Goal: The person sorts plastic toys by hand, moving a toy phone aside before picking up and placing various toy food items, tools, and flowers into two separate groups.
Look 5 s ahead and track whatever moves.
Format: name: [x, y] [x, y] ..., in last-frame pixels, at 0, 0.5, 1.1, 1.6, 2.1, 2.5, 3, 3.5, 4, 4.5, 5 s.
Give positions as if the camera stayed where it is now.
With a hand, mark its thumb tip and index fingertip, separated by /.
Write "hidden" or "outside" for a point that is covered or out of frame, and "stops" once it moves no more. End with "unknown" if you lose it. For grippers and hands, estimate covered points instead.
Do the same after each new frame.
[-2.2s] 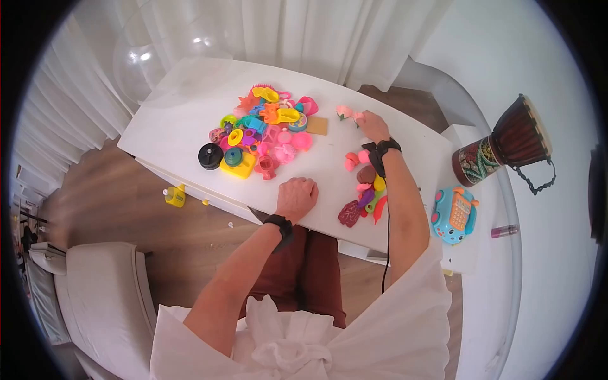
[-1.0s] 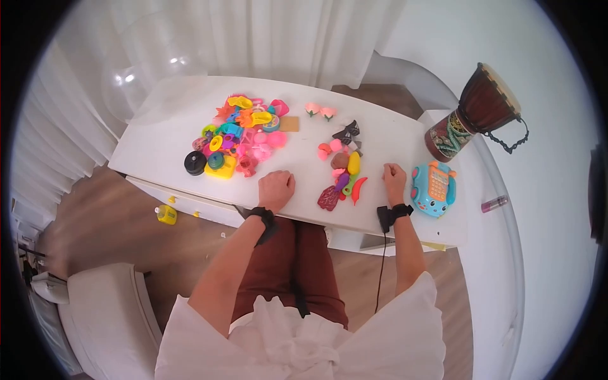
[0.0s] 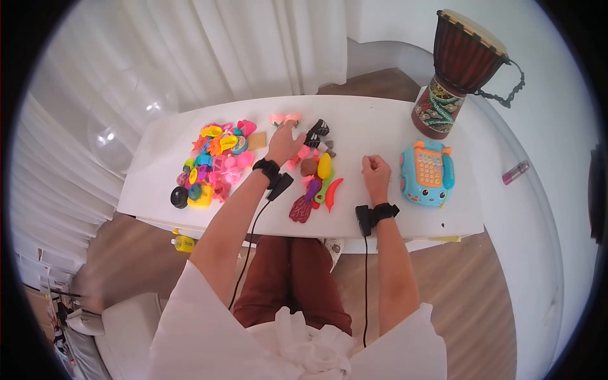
black toy piece with white markings: [321, 127] [321, 127] [338, 123] stops
black toy piece with white markings: [312, 139] [312, 139] [312, 139] [312, 139] [312, 139] [321, 129] stops
left hand: [303, 136]/[295, 123] [321, 127]/[317, 112] [331, 123]/[338, 115] [331, 122]/[338, 111] [306, 135]/[304, 124] [315, 130]/[318, 120] [317, 126]/[324, 116] [303, 133]/[304, 123] [266, 189]/[268, 185] [276, 199]/[276, 198] [283, 211]/[284, 208]
right hand: [365, 158]/[365, 162] [365, 158]/[364, 162] [364, 158]/[364, 162] [364, 158]/[364, 162] [365, 158]/[365, 163] [365, 157]/[365, 163] [366, 157]/[365, 163] [366, 157]/[366, 163] [364, 157]/[365, 163] [358, 161]/[362, 160] [297, 197]/[310, 169]

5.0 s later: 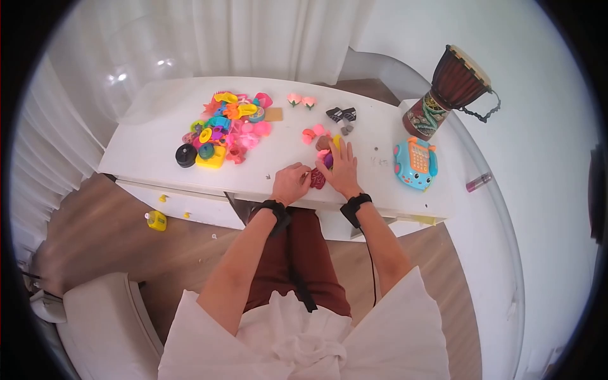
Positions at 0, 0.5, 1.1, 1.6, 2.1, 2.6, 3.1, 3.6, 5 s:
green toy utensil: [336, 166] [337, 165] hidden hidden [344, 153] [345, 153] [346, 153] [344, 163] [344, 163]
dark red flat patterned toy: [317, 179] [319, 177] [332, 172] [336, 175] stops
brown round toy: [323, 143] [323, 143] [323, 143] [324, 142] hidden hidden hidden [322, 152] [296, 126]
left hand: [307, 174]/[308, 172] [311, 176]/[306, 171] [339, 178]/[335, 172] [322, 149]/[323, 134] [328, 140]/[329, 138] [329, 139]/[330, 131] [327, 142]/[330, 141] [314, 154]/[327, 148] [296, 129]/[296, 115]
right hand: [319, 164]/[333, 142] [328, 166]/[339, 147] [340, 162]/[346, 149] [338, 160]/[348, 146] [339, 157]/[347, 145] [339, 158]/[347, 144] [344, 156]/[352, 144] [340, 141]/[343, 128] [359, 168]/[362, 159]

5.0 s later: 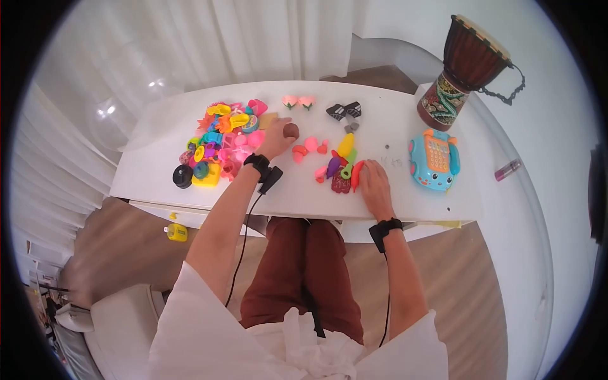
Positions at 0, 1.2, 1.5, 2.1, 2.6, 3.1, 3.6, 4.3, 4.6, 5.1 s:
pink round toy: [311, 144] [311, 144] [312, 156] [277, 137] [282, 137] stops
coral round toy piece: [300, 150] [300, 150] [300, 150] [300, 150] [300, 150] [300, 150] [300, 150] [300, 150] [290, 163] [306, 131]
left hand: [291, 135]/[289, 120] [307, 166]/[306, 147] [313, 162]/[310, 149] [280, 143]/[272, 134] [284, 143]/[283, 125] [277, 154]/[271, 137] [274, 155]/[267, 149] [264, 165]/[265, 167] stops

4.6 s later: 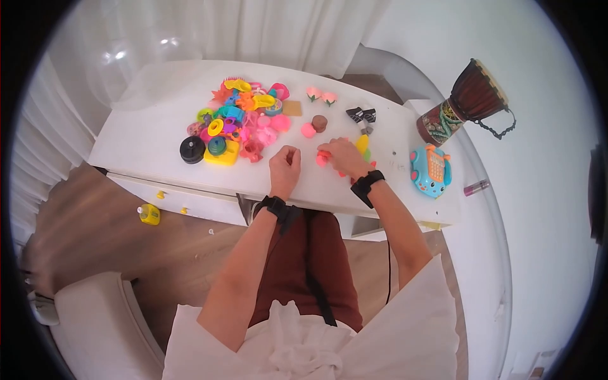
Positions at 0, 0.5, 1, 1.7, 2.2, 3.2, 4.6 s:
coral round toy piece: [324, 154] [337, 127] [330, 126] stops
pink oval toy: [342, 168] [342, 168] [342, 168] [342, 168] [342, 168] [327, 134] [327, 141]
left hand: [298, 151]/[297, 153] [298, 151]/[297, 154] [298, 150]/[297, 152] [299, 152]/[291, 163] [312, 155]/[306, 160] [325, 135]/[329, 130] [324, 144]/[329, 134]
right hand: [330, 158]/[322, 150] [337, 132]/[339, 127] [329, 128]/[334, 126] [385, 167]/[384, 166] stops

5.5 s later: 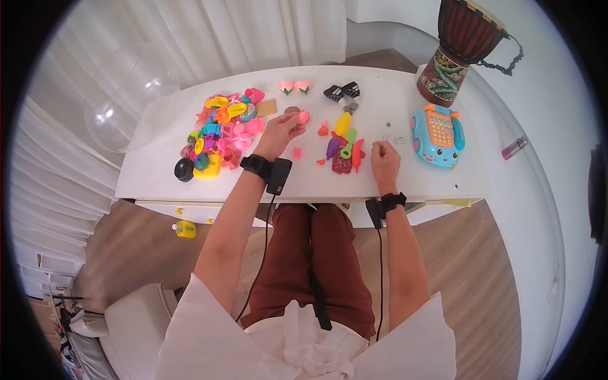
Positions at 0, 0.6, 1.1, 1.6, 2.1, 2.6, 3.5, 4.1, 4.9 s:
small pink rounded toy: [297, 153] [297, 153] [297, 153] [297, 153] [297, 153] [297, 153] [295, 154] [305, 129] [302, 128]
left hand: [297, 116]/[302, 116] [298, 127]/[299, 115] [292, 123]/[302, 116] [292, 129]/[299, 118] [282, 127]/[277, 122] [262, 132]/[267, 134] stops
right hand: [375, 145]/[375, 146] [375, 145]/[375, 146] [375, 145]/[374, 146] [375, 145]/[374, 146] [375, 145]/[375, 146] [374, 147]/[374, 148] [294, 156]/[293, 148] [303, 127]/[307, 129] [306, 121]/[313, 122]

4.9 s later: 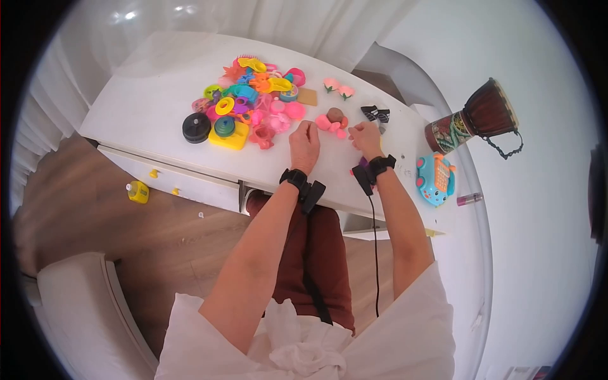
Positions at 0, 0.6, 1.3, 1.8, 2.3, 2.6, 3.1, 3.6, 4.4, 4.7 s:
small coral toy piece: hidden [358, 144] [358, 123] [350, 124] stops
right hand: [349, 129]/[353, 132] [359, 146]/[360, 141] [357, 124]/[360, 123] [350, 125]/[353, 123] [366, 135]/[366, 130] [361, 138]/[361, 136] [355, 131]/[354, 130] [350, 131]/[351, 129] [398, 165]/[396, 171] [401, 169]/[396, 175]

